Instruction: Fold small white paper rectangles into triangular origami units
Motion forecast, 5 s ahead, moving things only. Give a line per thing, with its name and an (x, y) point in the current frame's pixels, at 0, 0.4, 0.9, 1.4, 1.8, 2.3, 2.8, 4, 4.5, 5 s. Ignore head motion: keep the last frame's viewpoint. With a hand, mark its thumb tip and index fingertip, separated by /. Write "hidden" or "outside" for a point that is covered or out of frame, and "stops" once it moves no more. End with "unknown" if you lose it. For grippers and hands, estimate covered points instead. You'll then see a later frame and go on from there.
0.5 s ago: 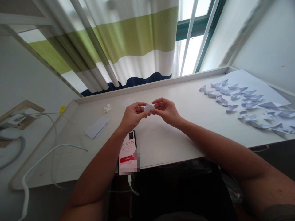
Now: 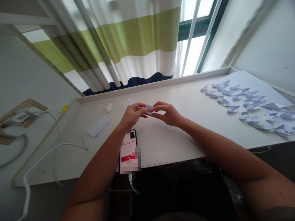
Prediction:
right hand: (150, 115)/(148, 113) (150, 112)/(152, 114) (151, 111)/(152, 110) (153, 106)/(155, 107) (153, 108)/(154, 107) (153, 109)/(158, 107) (152, 109)/(152, 108) (152, 109)/(153, 110) (152, 108)/(152, 107) (151, 110)/(153, 104)

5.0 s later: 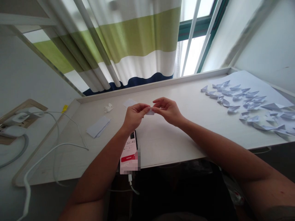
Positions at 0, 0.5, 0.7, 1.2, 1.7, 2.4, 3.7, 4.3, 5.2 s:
white folded paper boat: (150, 111) (150, 106) (152, 105) (152, 109) (153, 107) (152, 108) (152, 108) (153, 106) (153, 109)
left hand: (153, 107)/(150, 107) (150, 105)/(149, 104) (151, 107)/(149, 102) (151, 110)/(151, 109) (154, 109)/(152, 109) (152, 108)/(149, 106) (154, 108)/(152, 110) (153, 108)/(150, 107) (156, 114)/(155, 108)
right hand: (151, 111)/(153, 105) (151, 110)/(150, 111) (151, 112)/(149, 111) (154, 112)/(150, 112) (152, 109)/(155, 108) (151, 112)/(153, 109) (153, 110)/(156, 108) (152, 109)/(152, 105) (152, 111)/(147, 108)

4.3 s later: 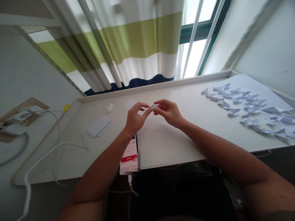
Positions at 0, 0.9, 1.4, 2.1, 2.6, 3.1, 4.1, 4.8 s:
white folded paper boat: (153, 107) (154, 110) (153, 111) (152, 110) (153, 111) (152, 113) (153, 108) (153, 110)
left hand: (154, 109)/(151, 108) (157, 115)/(156, 110) (155, 113)/(155, 107) (155, 111)/(150, 105) (155, 111)/(152, 110) (155, 114)/(153, 112) (155, 113)/(153, 112) (154, 113)/(151, 115)
right hand: (153, 110)/(153, 106) (153, 112)/(148, 108) (153, 112)/(148, 109) (152, 111)/(153, 111) (152, 111)/(152, 110) (150, 114)/(152, 115) (153, 109)/(153, 106) (154, 108)/(154, 108)

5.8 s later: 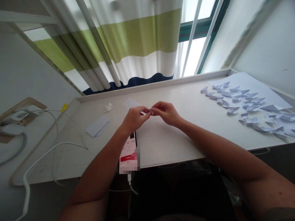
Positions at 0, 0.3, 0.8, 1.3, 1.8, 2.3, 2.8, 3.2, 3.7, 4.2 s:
white folded paper boat: (152, 111) (150, 112) (149, 107) (151, 109) (152, 108) (154, 107) (155, 109) (154, 111) (181, 102) (234, 113)
left hand: (153, 112)/(152, 113) (151, 112)/(150, 113) (151, 108)/(149, 109) (153, 111)/(149, 106) (152, 109)/(149, 105) (154, 110)/(151, 109) (155, 111)/(152, 112) (155, 111)/(152, 113) (184, 101)/(176, 104) (240, 114)/(233, 112)
right hand: (150, 110)/(152, 110) (148, 112)/(150, 112) (151, 113)/(149, 107) (149, 112)/(150, 110) (151, 110)/(151, 109) (152, 108)/(154, 107) (151, 112)/(151, 111) (153, 107)/(154, 111) (186, 94)/(178, 99) (242, 113)/(234, 113)

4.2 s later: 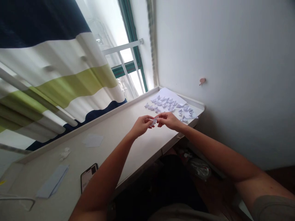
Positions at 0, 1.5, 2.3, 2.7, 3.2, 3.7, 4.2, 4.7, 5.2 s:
white folded paper boat: (154, 121) (144, 103) (142, 107) stops
small white paper rectangle: (94, 141) (94, 141) (94, 141) (91, 144) (93, 134) (102, 138) (107, 146) stops
left hand: (156, 121)/(154, 120) (145, 104)/(144, 104) (102, 126)/(101, 123) (90, 151)/(91, 146) (86, 142)/(82, 138) (97, 141)/(102, 139) (100, 146)/(104, 143) (104, 146)/(107, 145) (103, 145)/(104, 147)
right hand: (155, 120)/(154, 121) (144, 102)/(145, 102) (114, 128)/(112, 127) (96, 148)/(99, 146) (95, 129)/(97, 131) (101, 137)/(105, 134) (102, 142)/(106, 142) (101, 144)/(106, 142) (100, 140)/(107, 141)

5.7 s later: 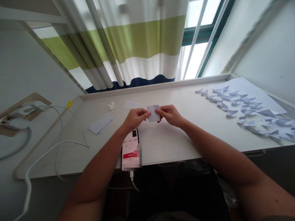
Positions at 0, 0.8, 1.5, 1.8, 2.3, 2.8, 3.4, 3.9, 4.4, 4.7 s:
left hand: (153, 113)/(150, 117) (152, 113)/(151, 112) (152, 114)/(151, 110) (154, 116)/(153, 113) (154, 115)/(150, 118) (150, 110)/(149, 112) (154, 115)/(155, 116) stops
right hand: (154, 110)/(157, 118) (154, 112)/(153, 113) (154, 114)/(152, 111) (153, 114)/(153, 115) (153, 112)/(154, 117) (153, 115)/(149, 111) (152, 115)/(153, 112) (153, 113)/(154, 115) stops

